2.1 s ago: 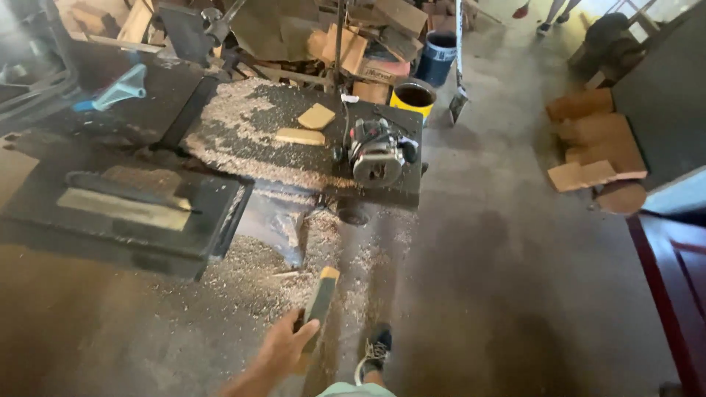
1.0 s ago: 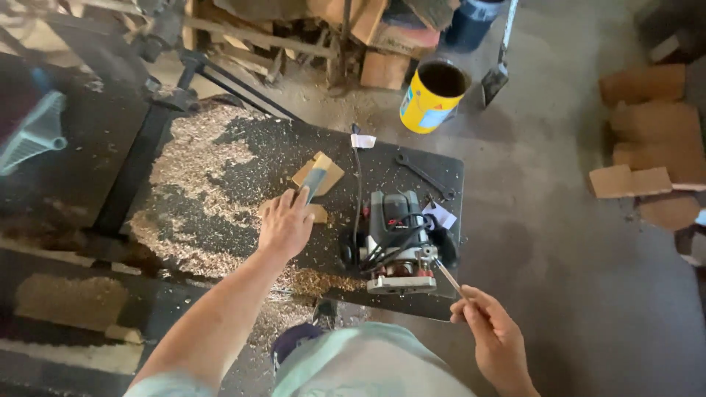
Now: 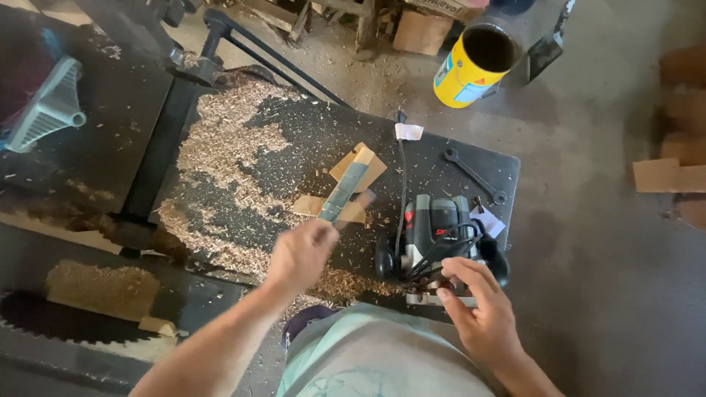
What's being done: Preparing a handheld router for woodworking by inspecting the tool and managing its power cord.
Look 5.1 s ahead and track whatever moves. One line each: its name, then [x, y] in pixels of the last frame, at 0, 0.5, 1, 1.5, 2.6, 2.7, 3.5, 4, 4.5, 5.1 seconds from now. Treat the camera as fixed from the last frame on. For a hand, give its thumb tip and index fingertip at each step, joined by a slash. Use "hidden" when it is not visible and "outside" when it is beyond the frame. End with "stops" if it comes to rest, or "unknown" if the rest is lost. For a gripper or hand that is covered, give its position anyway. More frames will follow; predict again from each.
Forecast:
thin metal file: [344, 214] [332, 181] stops
left hand: [335, 235]/[339, 240] [324, 193]/[318, 192] [323, 207]/[316, 204] [390, 341]/[378, 328] [502, 346]/[493, 339] [511, 349]/[500, 340] [485, 329]/[465, 328] [470, 307]/[450, 307] stops
right hand: [444, 292]/[442, 268] [468, 310]/[466, 289] [543, 275]/[537, 266] [538, 273]/[519, 273] [485, 279]/[471, 284] stops

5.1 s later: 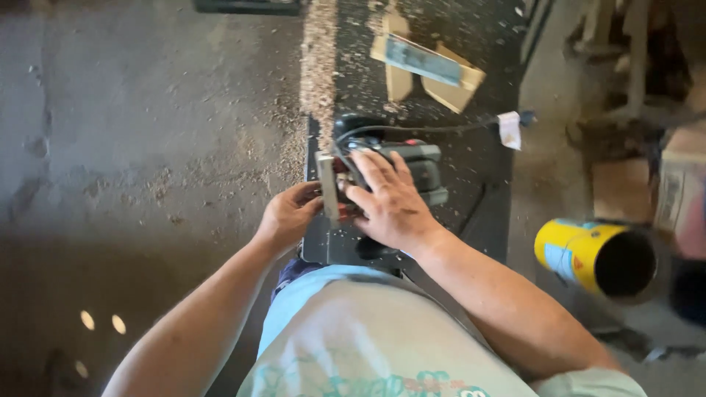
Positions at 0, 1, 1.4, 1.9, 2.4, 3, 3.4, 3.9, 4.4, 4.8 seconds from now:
left hand: [324, 199]/[321, 183] [316, 200]/[317, 185] [316, 202]/[317, 186] [319, 201]/[320, 187] [319, 200]/[320, 188] [317, 197]/[319, 186] [316, 198]/[318, 185] [312, 207]/[311, 193] [310, 208]/[310, 197] [318, 205]/[315, 189]

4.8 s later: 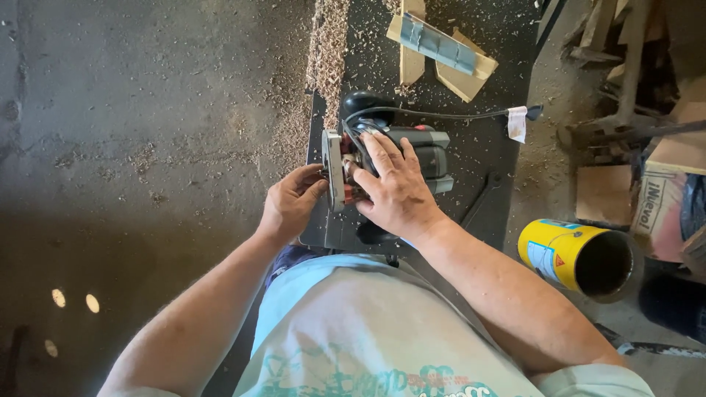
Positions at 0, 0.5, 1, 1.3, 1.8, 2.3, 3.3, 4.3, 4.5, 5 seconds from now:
black open-ended wrench: [477, 200] [477, 200] [477, 200] [477, 200] [477, 200] [477, 200] [477, 213] [338, 244] [294, 246] [291, 239]
left hand: [324, 185]/[321, 168] [321, 192]/[318, 177] [321, 199]/[318, 182] [321, 201]/[319, 184] [326, 199]/[323, 184] [318, 211]/[313, 195] [237, 238]/[241, 222] [314, 235]/[320, 228] [289, 254]/[285, 251] [295, 239]/[312, 234]
right hand: [358, 194]/[349, 168] [358, 193]/[350, 168] [358, 193]/[351, 168] [359, 192]/[351, 167] [362, 192]/[356, 168] [364, 198]/[362, 172] [460, 241]/[473, 246] [349, 260]/[341, 241] [374, 216]/[359, 200] [386, 209]/[366, 171]

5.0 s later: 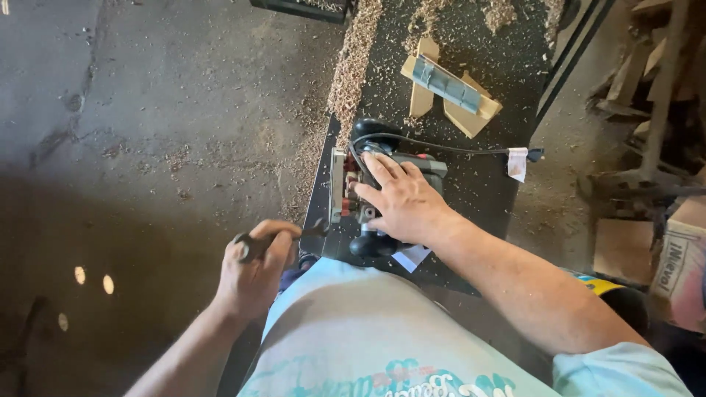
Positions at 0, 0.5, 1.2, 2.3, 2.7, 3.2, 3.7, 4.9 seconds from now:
black open-ended wrench: [281, 237] [326, 186] [356, 138] [391, 230] [323, 201] [342, 174] [354, 165] [371, 181]
left hand: [282, 235]/[298, 234] [337, 186]/[336, 193] [364, 145]/[353, 163] [395, 271]/[402, 284] [339, 273]/[337, 217] [338, 178]/[344, 167] [369, 169]/[360, 175] [371, 190]/[362, 192]
right hand: [374, 224]/[360, 188] [380, 222]/[363, 191] [382, 222]/[365, 192] [373, 226]/[364, 193] [381, 221]/[363, 192] [384, 220]/[367, 190] [390, 221]/[369, 192] [390, 218]/[372, 188]

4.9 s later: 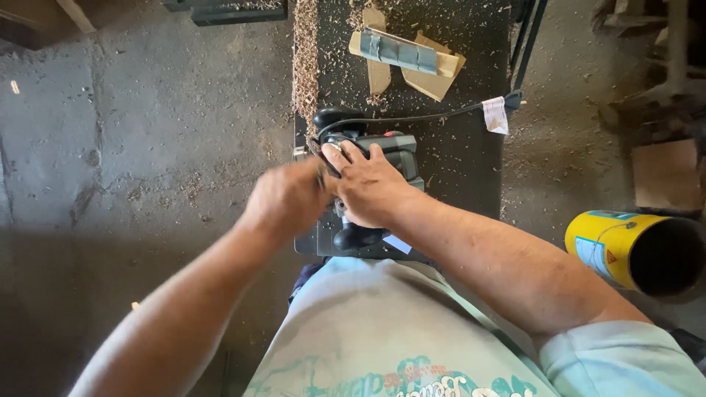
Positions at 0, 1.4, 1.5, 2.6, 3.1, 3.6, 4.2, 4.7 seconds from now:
black open-ended wrench: [318, 174] [303, 152] [304, 151] [295, 139] [302, 124] [324, 194] [295, 140] [297, 124]
left hand: [321, 182]/[314, 186] [313, 149]/[302, 173] [313, 153]/[303, 177] [312, 138]/[301, 166] [311, 137]/[306, 159] [320, 199]/[318, 198] [312, 141]/[302, 169] [304, 141]/[301, 163]

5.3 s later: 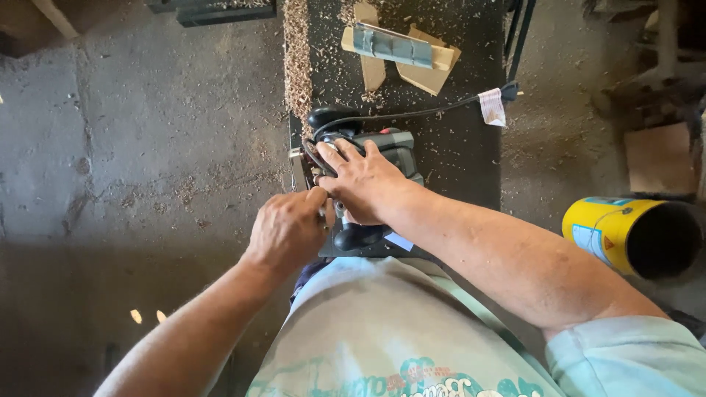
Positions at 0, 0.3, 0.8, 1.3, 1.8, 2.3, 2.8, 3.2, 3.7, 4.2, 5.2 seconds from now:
black open-ended wrench: [322, 210] [300, 189] [281, 145] [294, 130] [302, 129] [328, 179] [322, 182] [295, 172] [297, 146] [299, 124] [294, 155]
left hand: [321, 209]/[320, 210] [313, 182]/[308, 190] [300, 145]/[299, 167] [303, 141]/[303, 159] [310, 141]/[305, 160] [322, 180]/[318, 189] [322, 184]/[321, 193] [310, 172]/[324, 163] [309, 155]/[310, 166] [303, 138]/[307, 151] [308, 151]/[299, 169]
right hand: [350, 209]/[327, 183] [349, 209]/[325, 186] [351, 209]/[329, 187] [352, 208]/[328, 186] [351, 208]/[326, 184] [349, 210]/[333, 179] [350, 210]/[331, 182] [355, 210]/[330, 186] [354, 210]/[330, 187] [353, 209]/[329, 186] [335, 220]/[322, 183]

